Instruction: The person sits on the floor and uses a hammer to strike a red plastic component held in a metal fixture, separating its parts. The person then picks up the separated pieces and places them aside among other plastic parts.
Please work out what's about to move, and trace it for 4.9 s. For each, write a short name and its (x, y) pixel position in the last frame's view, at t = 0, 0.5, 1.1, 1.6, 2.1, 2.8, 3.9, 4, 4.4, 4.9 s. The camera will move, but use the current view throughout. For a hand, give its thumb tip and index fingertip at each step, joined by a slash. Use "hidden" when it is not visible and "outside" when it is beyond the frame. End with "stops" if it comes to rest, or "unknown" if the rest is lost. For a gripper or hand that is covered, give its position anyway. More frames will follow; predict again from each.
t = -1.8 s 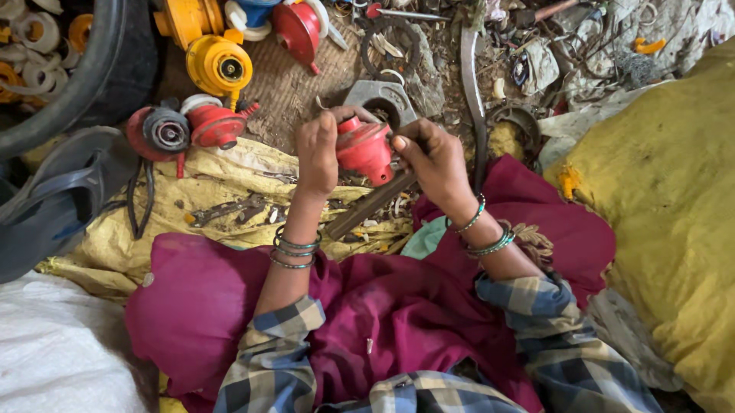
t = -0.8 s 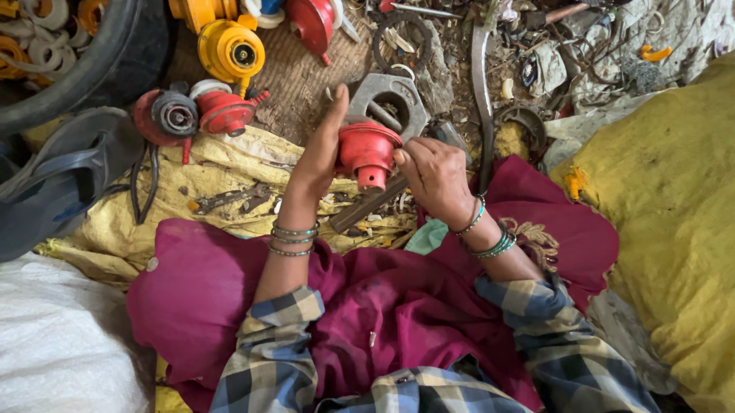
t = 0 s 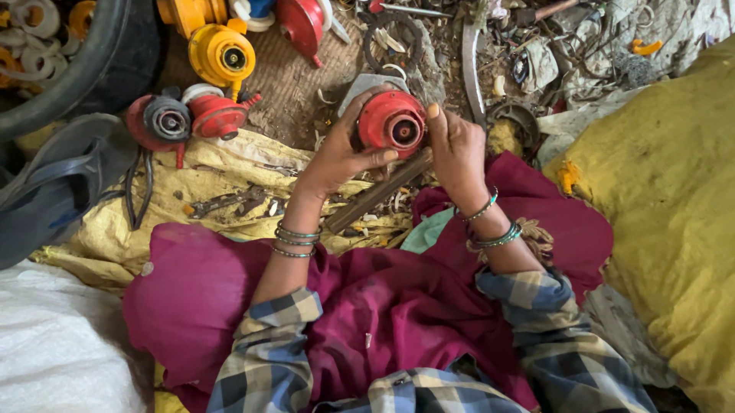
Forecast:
red gas regulator body: (390, 123) (395, 124) (386, 120) (382, 123) (381, 125) (359, 114) (304, 89) (306, 93) (342, 118) (401, 122)
left hand: (396, 156)/(387, 91) (381, 157)/(384, 88) (367, 106)/(381, 89) (360, 100)/(379, 94) (358, 101)/(378, 98) (329, 91)/(350, 87) (262, 85)/(316, 91) (262, 86)/(317, 92) (297, 87)/(325, 85) (353, 107)/(393, 111)
right hand: (432, 107)/(435, 133) (441, 106)/(433, 139) (422, 124)/(423, 149) (411, 139)/(425, 141) (408, 140)/(421, 146) (422, 139)/(410, 131) (436, 111)/(444, 84) (442, 103)/(457, 67) (391, 154)/(404, 101) (403, 145)/(397, 121)

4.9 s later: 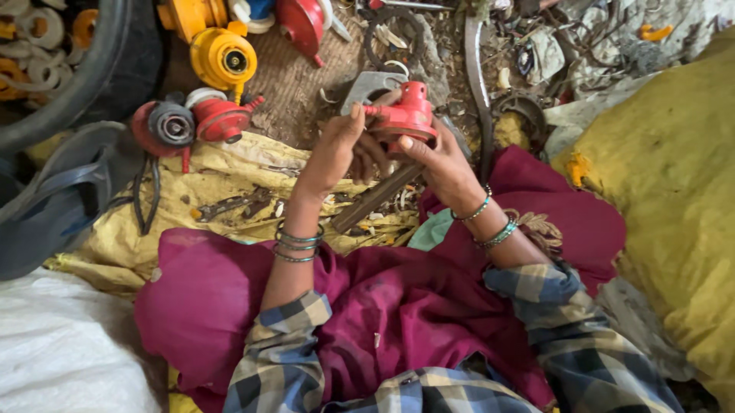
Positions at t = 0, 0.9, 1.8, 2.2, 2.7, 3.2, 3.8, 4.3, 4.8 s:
red gas regulator body: (404, 118) (373, 96) (369, 104) (372, 100) (382, 103) (398, 114) (400, 112) (391, 104) (396, 108)
hammer with wooden handle: (388, 190) (388, 190) (388, 190) (402, 196) (424, 208) (456, 214) (481, 270) (444, 261) (455, 230)
left hand: (356, 106)/(396, 107) (357, 99)/(368, 104) (342, 93)/(340, 102) (344, 88)/(345, 106) (352, 84)/(355, 99) (375, 100)/(370, 118) stops
right hand: (407, 141)/(400, 117) (431, 106)/(404, 140) (405, 166)/(396, 169) (402, 147)/(394, 154) (438, 139)/(429, 143) (451, 179)/(462, 162) (470, 205)/(502, 177) (446, 191)/(469, 166) (456, 177)/(488, 163)

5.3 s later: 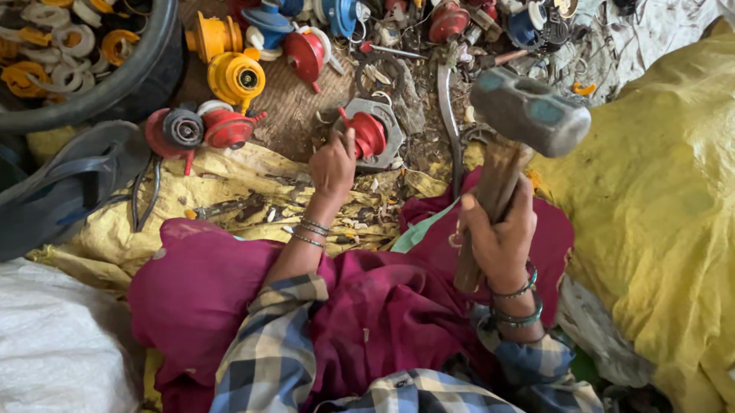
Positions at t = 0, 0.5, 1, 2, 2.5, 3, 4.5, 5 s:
red gas regulator body: (365, 134) (365, 135) (374, 156) (377, 161) (377, 154) (379, 158) (375, 153) (364, 145)
hammer with wooden handle: (503, 172) (461, 204) (591, 205) (422, 195) (643, 231) (537, 183) (627, 236) (417, 206)
left hand: (352, 130)/(343, 140) (348, 121)/(347, 121) (365, 142)/(357, 149) (372, 149)/(363, 152) (360, 138)/(352, 141) (360, 136)/(351, 138) (357, 136)/(346, 126) (334, 124)/(334, 131)
right hand: (465, 202)/(488, 177) (436, 228)/(453, 205) (504, 228)/(545, 208) (422, 205)/(430, 200) (568, 219)/(606, 201) (485, 216)/(501, 201) (625, 259)/(655, 205) (409, 214)/(415, 214)

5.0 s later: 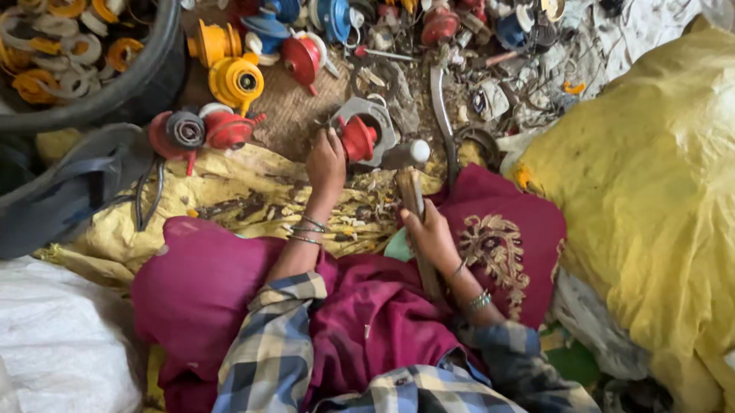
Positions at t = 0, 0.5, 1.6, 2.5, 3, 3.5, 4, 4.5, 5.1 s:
red gas regulator body: (357, 139) (347, 130) (341, 108) (344, 110) (329, 103) (329, 103) (329, 103) (329, 103) (338, 46)
hammer with wooden handle: (415, 206) (417, 218) (459, 156) (421, 191) (585, 153) (594, 139) (419, 177) (589, 164) (421, 223)
left hand: (333, 128)/(333, 135) (321, 128)/(334, 151) (347, 119)/(343, 132) (353, 123)/(347, 129) (339, 115)/(336, 134) (306, 94)/(301, 101) (299, 83)/(297, 94) (307, 103)/(304, 100) (307, 101)/(304, 104)
right hand: (407, 214)/(412, 214) (408, 205)/(405, 214) (434, 175)/(444, 164) (410, 184)/(418, 179) (500, 186)/(524, 168) (529, 177)/(533, 183) (414, 193)/(426, 189) (567, 165)/(567, 137) (422, 205)/(415, 217)

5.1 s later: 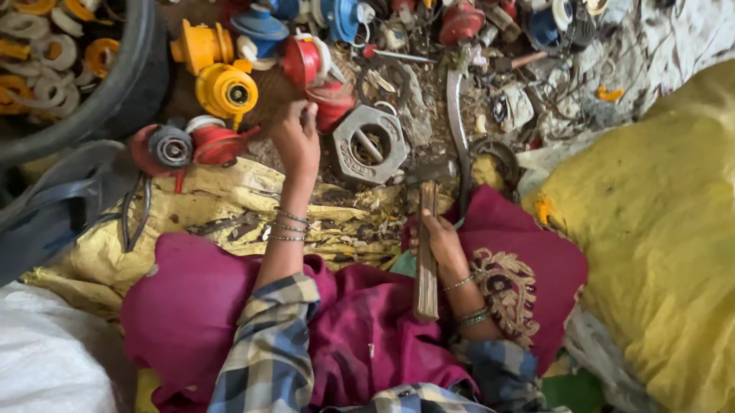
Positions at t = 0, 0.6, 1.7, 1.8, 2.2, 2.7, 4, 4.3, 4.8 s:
red gas regulator body: (331, 106) (369, 167) (377, 178) (376, 182) (359, 182) stops
hammer with wooden handle: (428, 232) (429, 230) (429, 223) (430, 221) (430, 216) (445, 206) (439, 213) (634, 281) (606, 196)
left hand: (310, 102)/(307, 105) (354, 122)/(346, 119) (361, 167)/(361, 145) (359, 162)/(355, 152) (349, 170)/(348, 167) (350, 156)/(352, 160) (361, 159)/(362, 161) stops
right hand: (430, 213)/(422, 224) (429, 207)/(417, 217) (431, 198)/(418, 203) (430, 196)/(419, 203) (424, 192)/(420, 198) (428, 226)/(437, 212) (425, 231)/(433, 220) (586, 288)/(569, 255) (519, 233)/(529, 187)

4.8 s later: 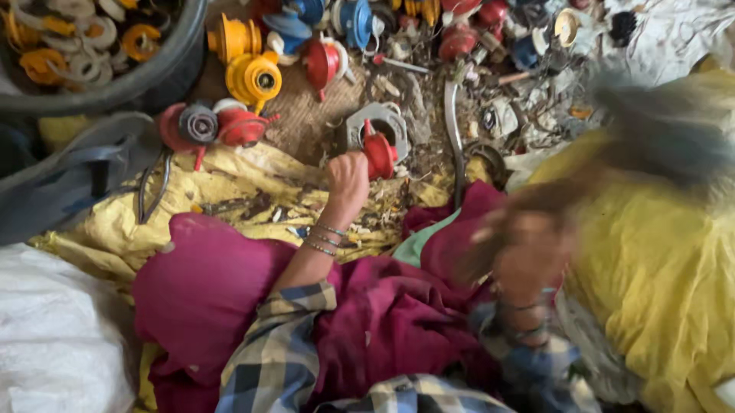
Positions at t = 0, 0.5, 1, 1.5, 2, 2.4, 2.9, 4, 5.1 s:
red gas regulator body: (379, 154) (383, 152) (381, 153) (379, 153) (379, 151) (364, 145) (389, 141) (371, 158) (373, 160)
hammer with wooden handle: (586, 184) (451, 194) (420, 189) (624, 207) (627, 209) (445, 204) (422, 218) (412, 216) (417, 212)
left hand: (361, 164)/(363, 167) (364, 161)/(365, 160) (368, 158)/(367, 162) (364, 158)/(364, 162) (364, 159)/(364, 163) (351, 156)/(350, 153) (387, 192)/(363, 141) (355, 129)/(345, 144) (354, 130)/(348, 153)
right hand: (513, 218)/(520, 179) (440, 211)/(447, 214) (426, 207)/(434, 203) (551, 200)/(541, 175) (589, 200)/(602, 172) (435, 206)/(437, 215) (416, 215)/(421, 221) (406, 216)/(414, 216) (406, 216)/(420, 219)

